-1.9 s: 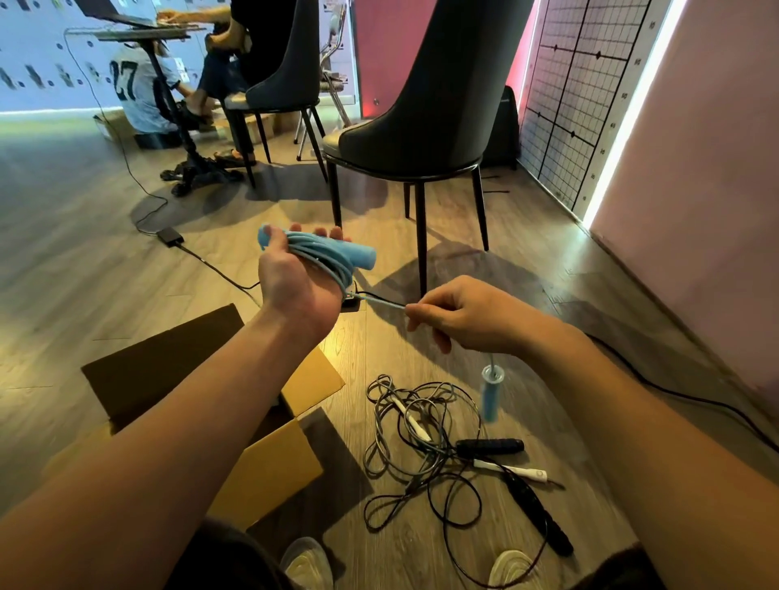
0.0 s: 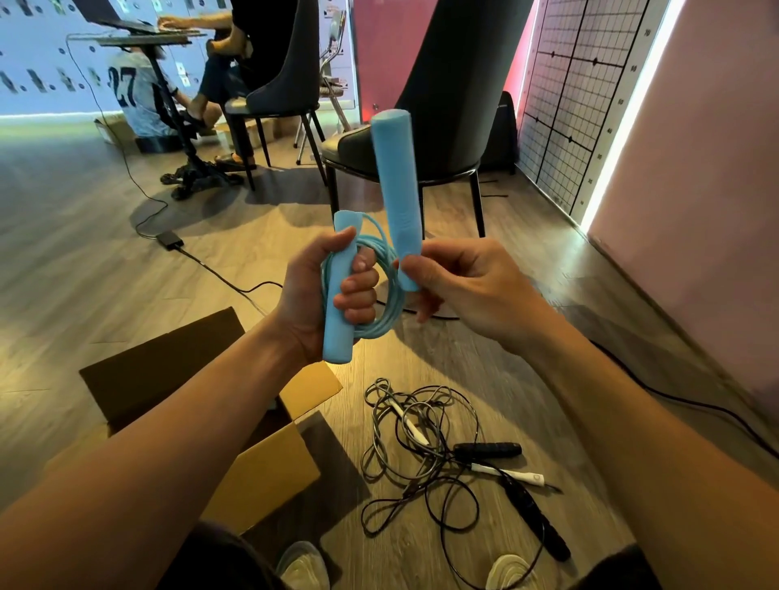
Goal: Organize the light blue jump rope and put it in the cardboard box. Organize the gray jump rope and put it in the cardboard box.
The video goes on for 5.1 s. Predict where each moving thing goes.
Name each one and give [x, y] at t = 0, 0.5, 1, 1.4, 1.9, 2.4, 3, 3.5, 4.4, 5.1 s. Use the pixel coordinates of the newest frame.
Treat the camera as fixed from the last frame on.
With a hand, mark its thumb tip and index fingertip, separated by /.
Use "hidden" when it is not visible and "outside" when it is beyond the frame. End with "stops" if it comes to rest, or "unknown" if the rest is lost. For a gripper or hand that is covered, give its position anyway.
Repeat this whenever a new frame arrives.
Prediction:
light blue jump rope: [365, 280] [324, 275] [302, 312] [185, 367] [191, 399] [233, 446] [268, 454] [269, 442] stops
right hand: [401, 268]/[384, 267] [354, 236]/[341, 264] [294, 245]/[328, 259] [165, 334]/[222, 324] [178, 385]/[203, 368] [222, 448]/[229, 424] [267, 439]/[262, 424] [327, 368]/[323, 354] [447, 469]/[448, 461] [441, 431]/[440, 431]

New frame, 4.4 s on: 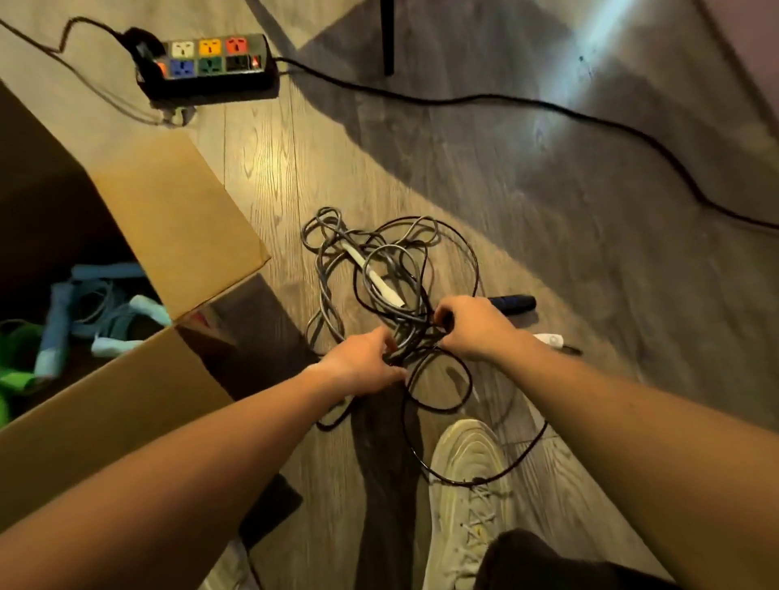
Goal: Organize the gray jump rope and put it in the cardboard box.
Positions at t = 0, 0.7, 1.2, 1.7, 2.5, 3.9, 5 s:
gray jump rope with white handles: [375, 282] [379, 300] [491, 2] hidden hidden hidden hidden
left hand: [406, 367]/[392, 343] [388, 332]/[364, 293] outside unknown
right hand: [432, 341]/[432, 327] [427, 298]/[424, 294] unknown

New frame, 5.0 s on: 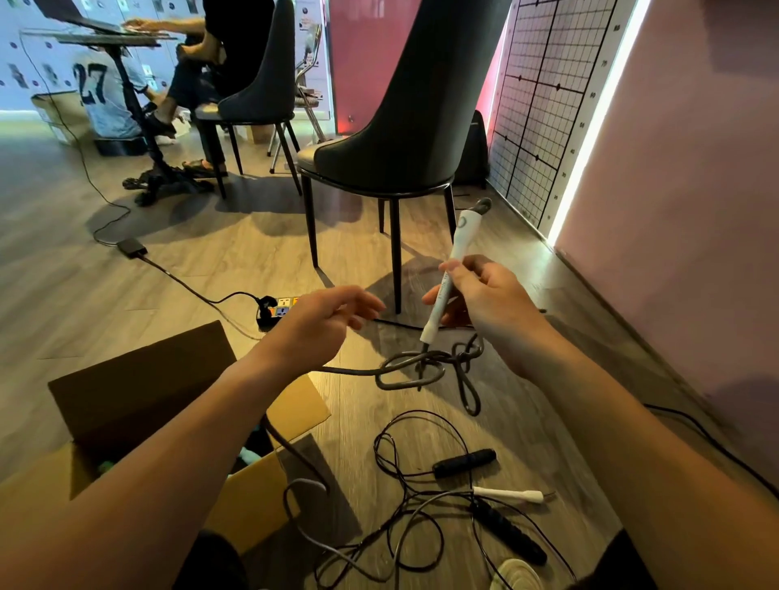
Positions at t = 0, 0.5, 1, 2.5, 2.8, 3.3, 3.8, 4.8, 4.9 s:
gray jump rope with white handles: [432, 347] [432, 341] [435, 338] [411, 341] [400, 318] [393, 337] [410, 310] [400, 292] [397, 294]
left hand: [364, 308]/[388, 309] [411, 341]/[409, 330] [393, 292]/[381, 296] [387, 289]/[401, 299] [378, 282]/[379, 287] [385, 304]/[378, 314] [375, 303]/[371, 321] [395, 307]/[412, 317] [399, 310]/[415, 317]
right hand: [454, 260]/[439, 272] [453, 258]/[448, 272] [395, 303]/[389, 325] [407, 274]/[383, 314] [398, 310]/[390, 321] [412, 315]/[437, 344] [464, 318]/[453, 304] [426, 276]/[412, 271] [417, 274]/[414, 276]

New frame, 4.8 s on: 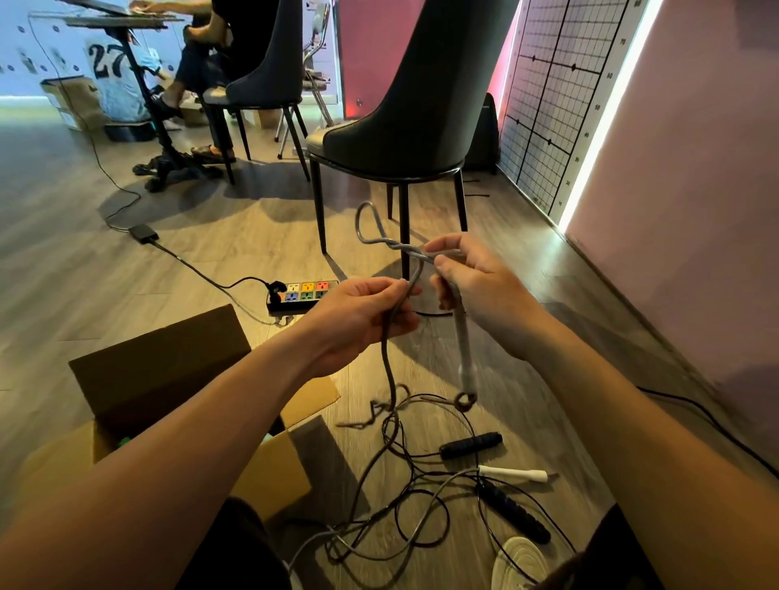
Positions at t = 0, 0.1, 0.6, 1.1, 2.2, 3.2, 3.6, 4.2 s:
gray jump rope with white handles: [411, 274] [408, 275] [405, 254] [392, 261] [385, 226] [455, 326] [427, 276] [400, 257]
left hand: [406, 289]/[423, 298] [410, 292]/[426, 299] [386, 264]/[420, 264] [389, 274]/[403, 271] [346, 261]/[341, 261] [424, 303]/[421, 314] [425, 291]/[422, 317] [396, 253]/[390, 304]
right hand: [437, 257]/[424, 253] [429, 256]/[425, 258] [435, 249]/[432, 297] [421, 256]/[421, 307] [509, 225]/[496, 264] [479, 256]/[442, 283] [468, 236]/[462, 244] [488, 222]/[470, 239]

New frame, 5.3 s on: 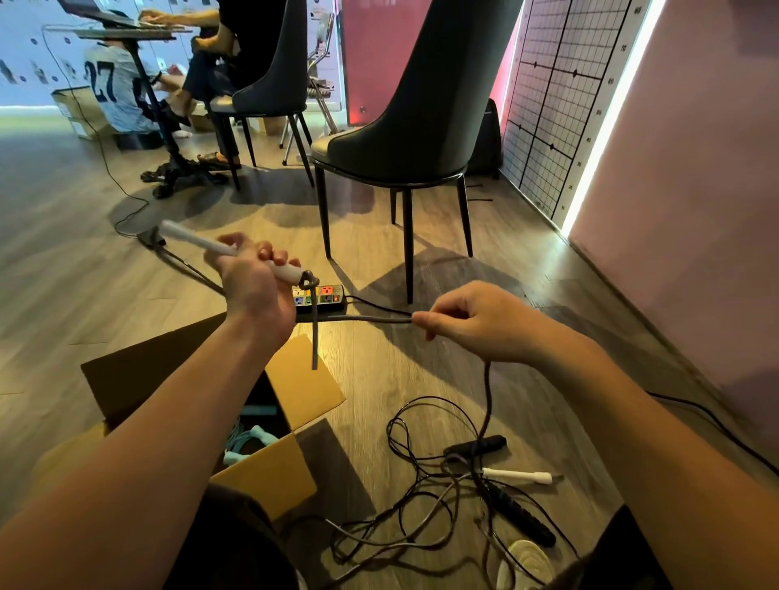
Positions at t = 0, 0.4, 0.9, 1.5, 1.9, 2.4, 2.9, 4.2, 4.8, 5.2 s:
gray jump rope with white handles: [298, 286] [374, 325] [327, 313] [375, 315] [409, 309] [312, 275] [369, 265] [385, 268] [356, 263] [292, 276]
left hand: [250, 233]/[248, 233] [367, 249]/[385, 293] [224, 270]/[230, 270] [375, 260]/[391, 295] [410, 271]/[426, 330] [266, 237]/[281, 246] [370, 237]/[365, 269] [396, 258]/[375, 296] [318, 219]/[328, 221] [262, 224]/[264, 215]
right hand: [413, 317]/[422, 341] [412, 302]/[436, 297] [413, 327]/[443, 339] [406, 294]/[418, 290] [432, 268]/[472, 272] [453, 314]/[463, 324] [413, 291]/[439, 261] [459, 235]/[496, 220] [404, 307]/[404, 336] [399, 322]/[420, 351]

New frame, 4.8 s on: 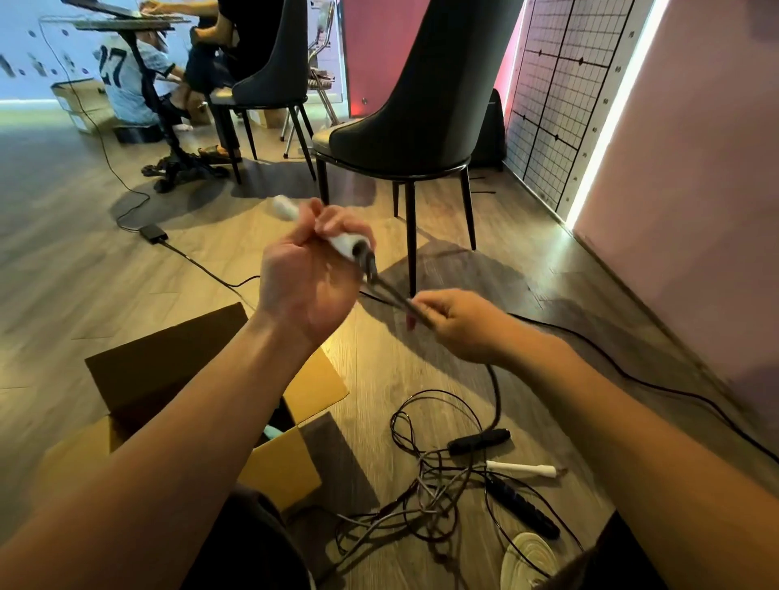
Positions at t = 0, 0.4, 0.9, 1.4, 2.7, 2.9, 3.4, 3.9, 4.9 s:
gray jump rope with white handles: [359, 255] [294, 269] [266, 291] [385, 261] [290, 266] [289, 272] [297, 274] [351, 262] [358, 280]
left hand: [320, 211]/[330, 212] [264, 216]/[266, 208] [238, 258]/[213, 251] [403, 250]/[398, 286] [246, 225]/[266, 230] [293, 231]/[310, 240] [281, 233]/[300, 244] [315, 212]/[332, 223] [319, 230]/[330, 241]
right hand: [408, 301]/[408, 330] [403, 316]/[425, 345] [394, 342]/[403, 372] [416, 250]/[424, 253] [394, 332]/[433, 367] [394, 315]/[426, 345] [379, 297]/[374, 314] [370, 294]/[381, 327] [426, 318]/[419, 316]

